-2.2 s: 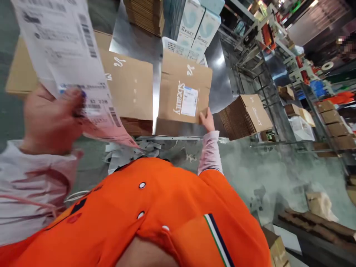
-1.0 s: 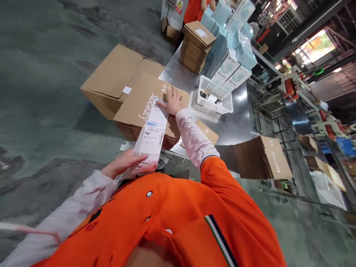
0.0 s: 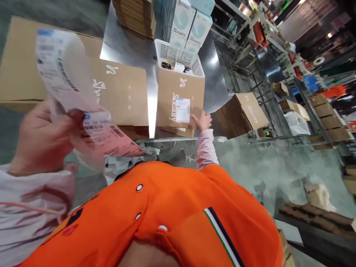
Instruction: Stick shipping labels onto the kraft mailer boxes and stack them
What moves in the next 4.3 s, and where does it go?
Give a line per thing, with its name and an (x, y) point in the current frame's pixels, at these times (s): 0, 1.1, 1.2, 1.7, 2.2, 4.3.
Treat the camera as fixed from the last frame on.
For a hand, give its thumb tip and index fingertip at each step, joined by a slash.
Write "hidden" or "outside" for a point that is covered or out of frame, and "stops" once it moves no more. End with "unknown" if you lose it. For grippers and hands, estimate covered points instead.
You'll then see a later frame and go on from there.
strip of shipping labels: (83, 108) (119, 133) (116, 144) (85, 105) (83, 93) (68, 84)
flat kraft mailer box: (180, 99) (170, 112) (170, 112) (170, 112) hidden hidden
flat kraft mailer box: (114, 93) (114, 93) (114, 93) (146, 94) (172, 95) hidden
flat kraft mailer box: hidden hidden hidden hidden (122, 95) (159, 81)
left hand: (96, 118)/(90, 114) (123, 146)/(124, 145) (121, 153)/(123, 154) (72, 99)/(68, 103) (100, 107)/(90, 98) (86, 90)/(82, 86)
right hand: (187, 113)/(194, 108) (108, 87)/(114, 75) (103, 89)/(109, 75) unknown

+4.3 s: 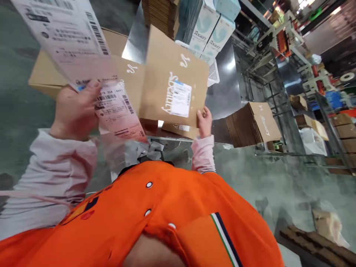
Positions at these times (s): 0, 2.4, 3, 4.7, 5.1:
strip of shipping labels: (92, 74) hidden (136, 133) hidden (133, 108)
flat kraft mailer box: (127, 83) (192, 102) (190, 118) (190, 118) hidden
flat kraft mailer box: hidden (138, 91) (138, 91) (144, 76) (188, 115)
right hand: (196, 110)/(200, 105) (196, 120)/(204, 113) (132, 123)/(134, 116) (175, 108)/(178, 105) (165, 135)/(169, 118)

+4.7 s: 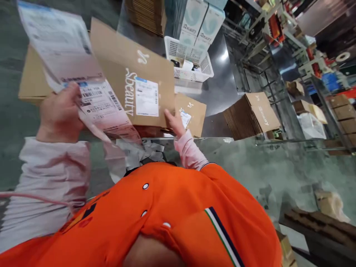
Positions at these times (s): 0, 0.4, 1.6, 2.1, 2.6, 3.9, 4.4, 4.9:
strip of shipping labels: hidden (129, 112) (125, 143) (97, 103) (112, 92) (124, 151) (101, 102) (103, 92)
flat kraft mailer box: (135, 78) (185, 114) (185, 114) (185, 114) hidden hidden hidden hidden
flat kraft mailer box: hidden (111, 98) (111, 98) (124, 99) (187, 92) (185, 114) (185, 114) hidden
flat kraft mailer box: hidden hidden hidden hidden (135, 98) (135, 98) (165, 101) (185, 104)
right hand: (171, 108)/(174, 104) (163, 136)/(167, 119) (115, 93)/(123, 79) (145, 116)/(145, 117) (201, 111)/(205, 110) (116, 100)/(118, 86) unknown

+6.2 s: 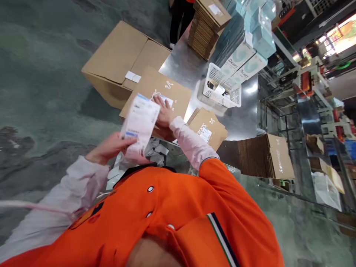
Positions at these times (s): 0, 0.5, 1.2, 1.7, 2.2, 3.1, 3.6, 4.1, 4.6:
strip of shipping labels: (139, 128) (141, 87) (159, 132) (153, 136) (152, 134) (140, 104) (165, 104) (159, 111) (156, 141)
flat kraft mailer box: (159, 96) (169, 98) (207, 132) (207, 132) (207, 132) (207, 132) (207, 132) hidden hidden
flat kraft mailer box: hidden hidden (158, 100) (158, 100) (158, 100) (164, 105) (175, 112) (208, 123) (206, 131)
left hand: (140, 141)/(138, 142) (141, 89)/(141, 90) (165, 130)/(160, 125) (157, 128)/(150, 129) (157, 127)/(151, 128) (140, 99)/(138, 100) (164, 103)/(167, 103) (159, 126)/(156, 118) (157, 129)/(152, 131)
right hand: (148, 117)/(150, 103) (177, 121)/(185, 118) (160, 136)/(163, 134) (155, 128)/(155, 128) (154, 123)/(154, 124) (170, 122)/(169, 122) (174, 127)/(179, 121) (217, 137)/(220, 136) (157, 129)/(158, 126)

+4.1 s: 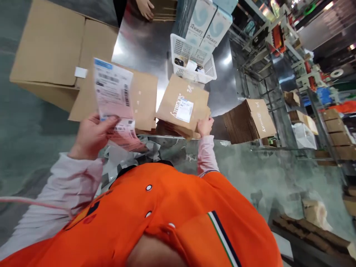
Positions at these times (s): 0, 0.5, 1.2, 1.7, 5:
strip of shipping labels: (116, 104) (129, 138) (108, 141) hidden (132, 109)
flat kraft mailer box: (183, 104) (183, 113) (183, 113) (183, 113) hidden
flat kraft mailer box: (133, 98) (133, 98) (133, 98) (120, 98) hidden
left hand: (122, 120)/(118, 113) (123, 124)/(120, 129) (108, 155)/(111, 152) unknown
right hand: (197, 116)/(201, 114) (124, 125)/(126, 121) (114, 104)/(119, 89) (147, 114)/(151, 110) (168, 130)/(172, 119)

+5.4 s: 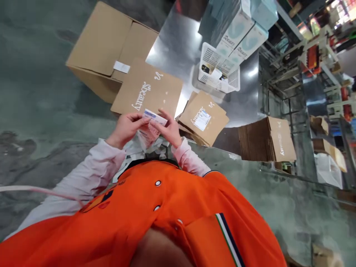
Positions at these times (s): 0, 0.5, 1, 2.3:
strip of shipping labels: (152, 126) (145, 128) (123, 109) (145, 127)
left hand: (151, 118)/(148, 119) (151, 129)/(149, 127) (120, 112)/(118, 112) (149, 118)/(145, 118)
right hand: (148, 123)/(151, 117) (151, 93)/(154, 92) (142, 131)/(136, 126) (144, 122)/(146, 116)

